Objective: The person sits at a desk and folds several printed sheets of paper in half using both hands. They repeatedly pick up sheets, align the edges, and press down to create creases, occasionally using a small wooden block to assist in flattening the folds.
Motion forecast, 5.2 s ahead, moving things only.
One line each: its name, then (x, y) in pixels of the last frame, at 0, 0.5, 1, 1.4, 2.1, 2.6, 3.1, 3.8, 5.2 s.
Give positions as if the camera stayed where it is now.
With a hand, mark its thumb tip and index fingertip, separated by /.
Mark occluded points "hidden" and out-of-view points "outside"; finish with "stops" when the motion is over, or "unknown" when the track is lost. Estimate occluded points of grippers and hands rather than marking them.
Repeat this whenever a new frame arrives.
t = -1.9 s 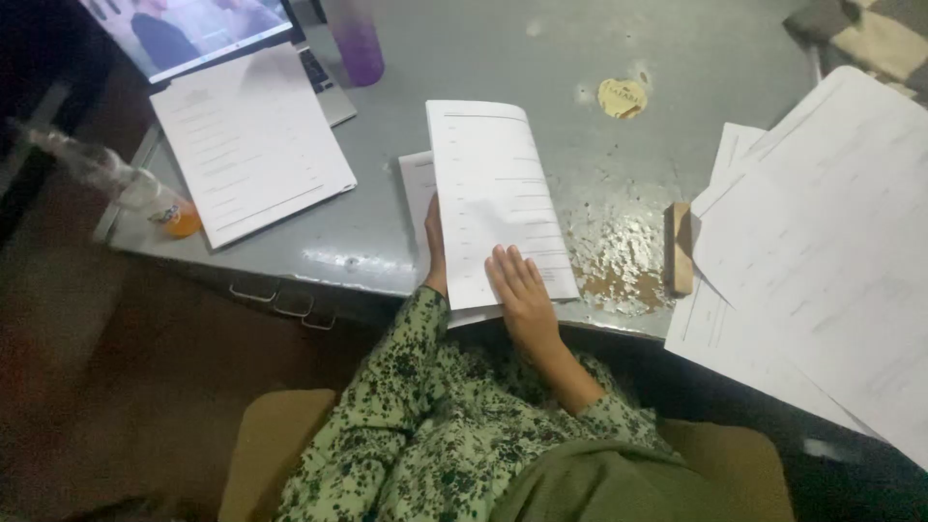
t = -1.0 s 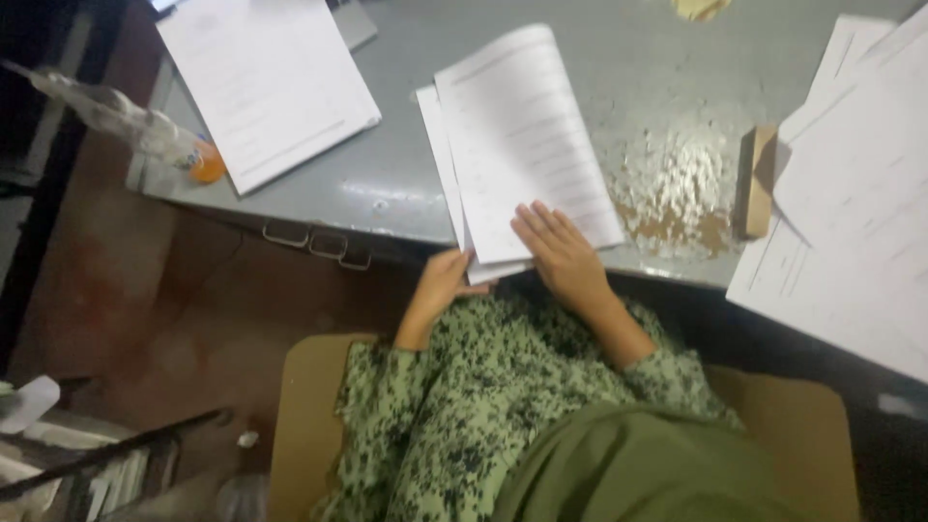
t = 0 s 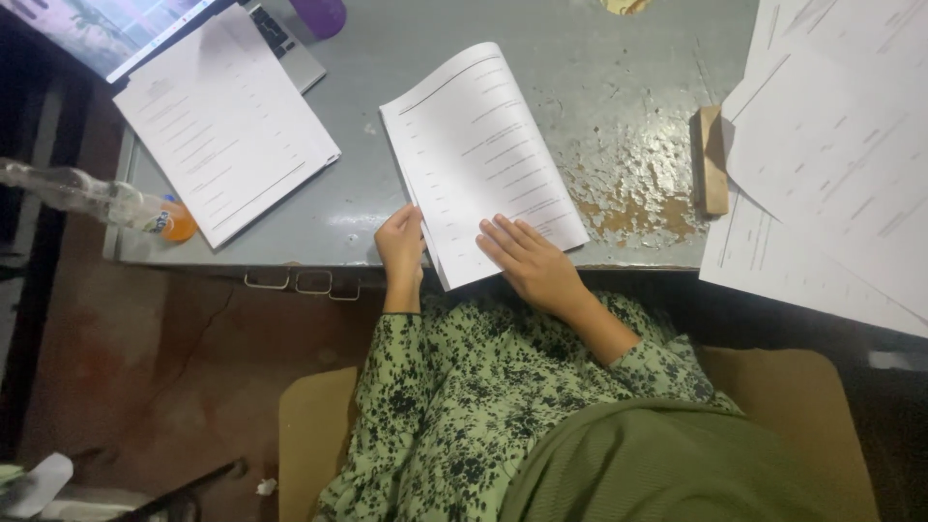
folded printed paper booklet: (483, 164) (484, 164) (482, 160) (479, 151) (476, 142) (486, 133) (474, 139) (467, 135) (478, 143)
small wooden block: (710, 161) (710, 161) (710, 161) (710, 161) (710, 161) (710, 161) (710, 161) (559, 148) (597, 169)
left hand: (419, 208)/(414, 203) (420, 208)/(416, 203) (423, 202)/(408, 198) (414, 164)/(405, 157) (406, 149)/(400, 146) (529, 183)/(554, 162) (536, 181)/(551, 154) (499, 158)/(509, 116) (538, 148)/(532, 120)
right hand: (496, 263)/(475, 238) (489, 274)/(470, 244) (507, 251)/(490, 224) (558, 208)/(533, 186) (548, 214)/(529, 189) (543, 220)/(531, 192) (662, 178)/(673, 158) (576, 156)/(544, 141) (591, 184)/(578, 152)

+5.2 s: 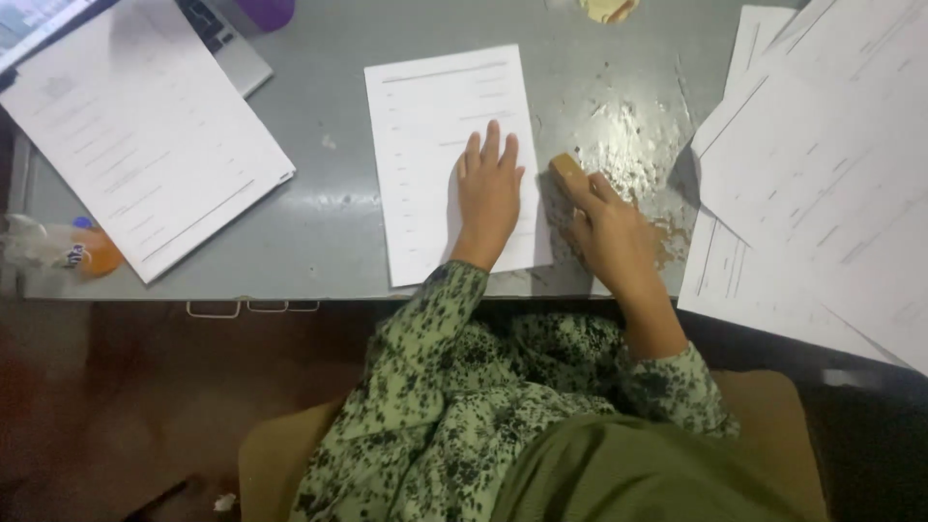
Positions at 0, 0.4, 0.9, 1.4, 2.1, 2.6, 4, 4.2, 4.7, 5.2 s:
folded printed paper booklet: (454, 162) (467, 162) (468, 162) (468, 163) (470, 177) (484, 275) (447, 236) (443, 241) (459, 241) (193, 151)
small wooden block: (583, 196) (550, 144) (521, 39) (559, 199) (651, 218) (641, 227) stops
left hand: (519, 169)/(513, 139) (519, 169)/(517, 133) (522, 160)/(514, 126) (520, 168)/(514, 132) (537, 318)/(531, 249) (401, 382)/(437, 363) (353, 280)/(350, 269) (350, 283)/(347, 272) (339, 293)/(339, 271) (171, 284)/(168, 277)
right hand: (580, 217)/(565, 182) (548, 152)/(532, 127) (533, 48)/(510, 38) (548, 210)/(523, 186) (645, 251)/(630, 215) (620, 250)/(662, 195) (480, 404)/(476, 382) (510, 350)/(491, 350) (498, 333)/(505, 311) (243, 264)/(268, 282)

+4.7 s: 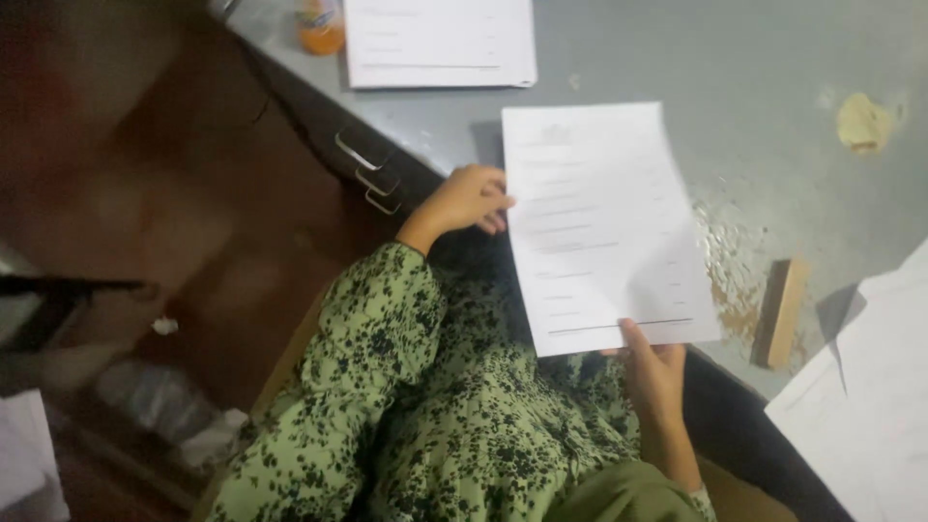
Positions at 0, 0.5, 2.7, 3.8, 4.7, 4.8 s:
folded printed paper booklet: (603, 226) outside outside stops
large printed paper sheet: (892, 377) (892, 377) outside (699, 173) (630, 205) (629, 200)
left hand: (511, 195)/(513, 179) (366, 90)/(360, 83) (385, 132)/(397, 123) (505, 232)/(495, 220) (431, 229)/(425, 172) (435, 235)/(431, 174)
right hand: (626, 315)/(637, 302) (483, 112)/(489, 141) (868, 252)/(851, 248) (595, 358)/(580, 351) (823, 264)/(875, 276) (818, 255)/(868, 267)

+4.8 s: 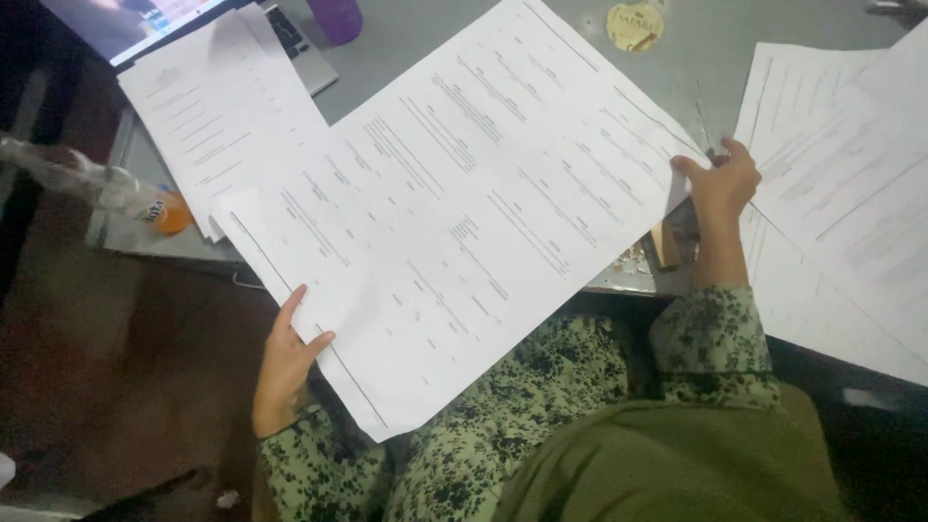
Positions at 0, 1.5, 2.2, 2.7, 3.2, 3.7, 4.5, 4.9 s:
large printed paper sheet: (467, 218) (468, 219) (470, 220) (464, 220) (387, 184) (530, 179) (531, 186) (535, 186)
left hand: (333, 334)/(307, 288) (387, 288)/(349, 269) (396, 283)/(387, 280) (383, 279)/(388, 277) (326, 223)/(336, 229) (469, 273)/(502, 266) (505, 285)/(516, 266) (484, 304)/(497, 302)
right hand: (673, 157)/(725, 142) (518, 336)/(496, 334) (514, 341)/(493, 342) (502, 358)/(471, 358) (561, 317)/(556, 300) (682, 219)/(692, 229) (518, 313)/(515, 270) (521, 310)/(515, 274)

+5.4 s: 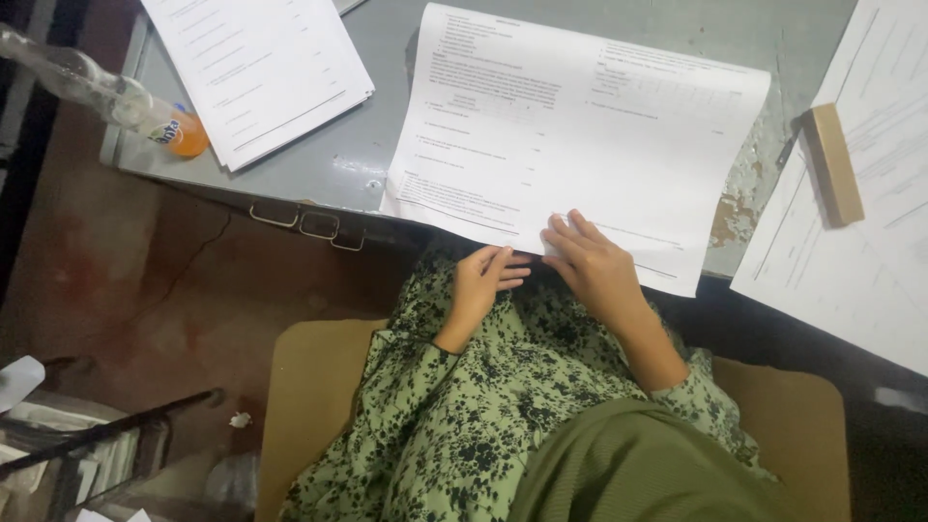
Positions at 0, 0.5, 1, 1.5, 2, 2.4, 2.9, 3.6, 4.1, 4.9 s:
large printed paper sheet: (573, 145) (573, 136) (575, 133) (578, 136) (580, 133) (581, 133) (578, 130) (592, 139) (593, 112) (588, 103)
left hand: (508, 249)/(519, 254) (502, 233)/(509, 229) (518, 232)/(513, 222) (520, 232)/(515, 221) (527, 231)/(523, 218) (527, 231)/(523, 218) (527, 230)/(524, 217) (505, 200)/(492, 195) (490, 102)/(479, 95) (490, 105)/(480, 99)
right hand: (545, 259)/(542, 237) (557, 241)/(540, 227) (552, 239)/(539, 225) (550, 241)/(539, 225) (549, 245)/(538, 229) (550, 245)/(538, 228) (548, 246)/(536, 227) (528, 249)/(520, 216) (505, 166)/(491, 130) (501, 170)/(487, 133)

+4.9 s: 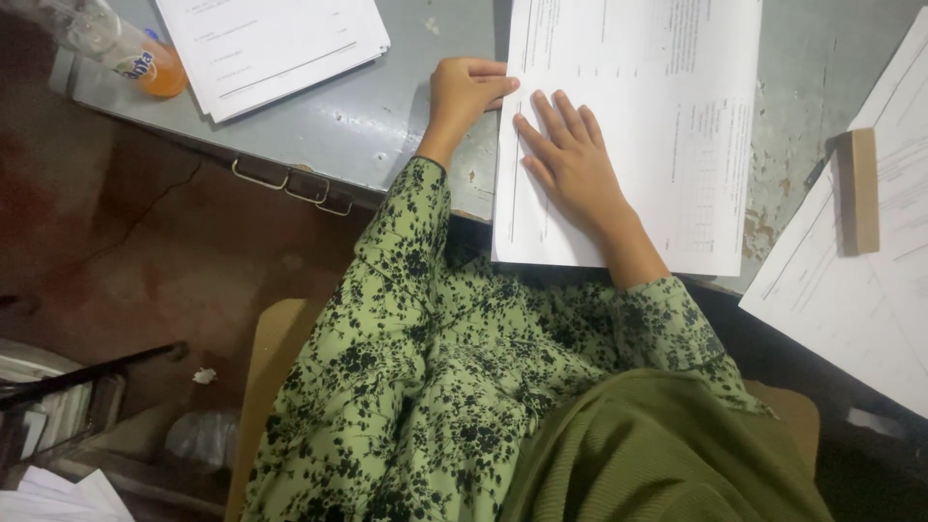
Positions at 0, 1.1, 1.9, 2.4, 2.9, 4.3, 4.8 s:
small wooden block: (858, 191) (858, 191) (858, 191) (858, 191) (858, 191) (813, 168) (737, 70)
large printed paper sheet: (631, 94) (628, 95) (607, 65) (586, 67) (595, 50) (561, 74) (571, 58)
left hand: (520, 82)/(508, 72) (521, 78)/(509, 66) (497, 37)/(485, 30) (471, 33)/(461, 20) (622, 98)/(662, 62) (652, 175)/(642, 121) (656, 167)/(643, 98)
right hand: (524, 157)/(514, 114) (720, 118)/(735, 89) (671, 120)/(699, 82) (680, 119)/(697, 93) (681, 102)/(695, 85) (804, 166)/(805, 151) (697, 56)/(689, 42)

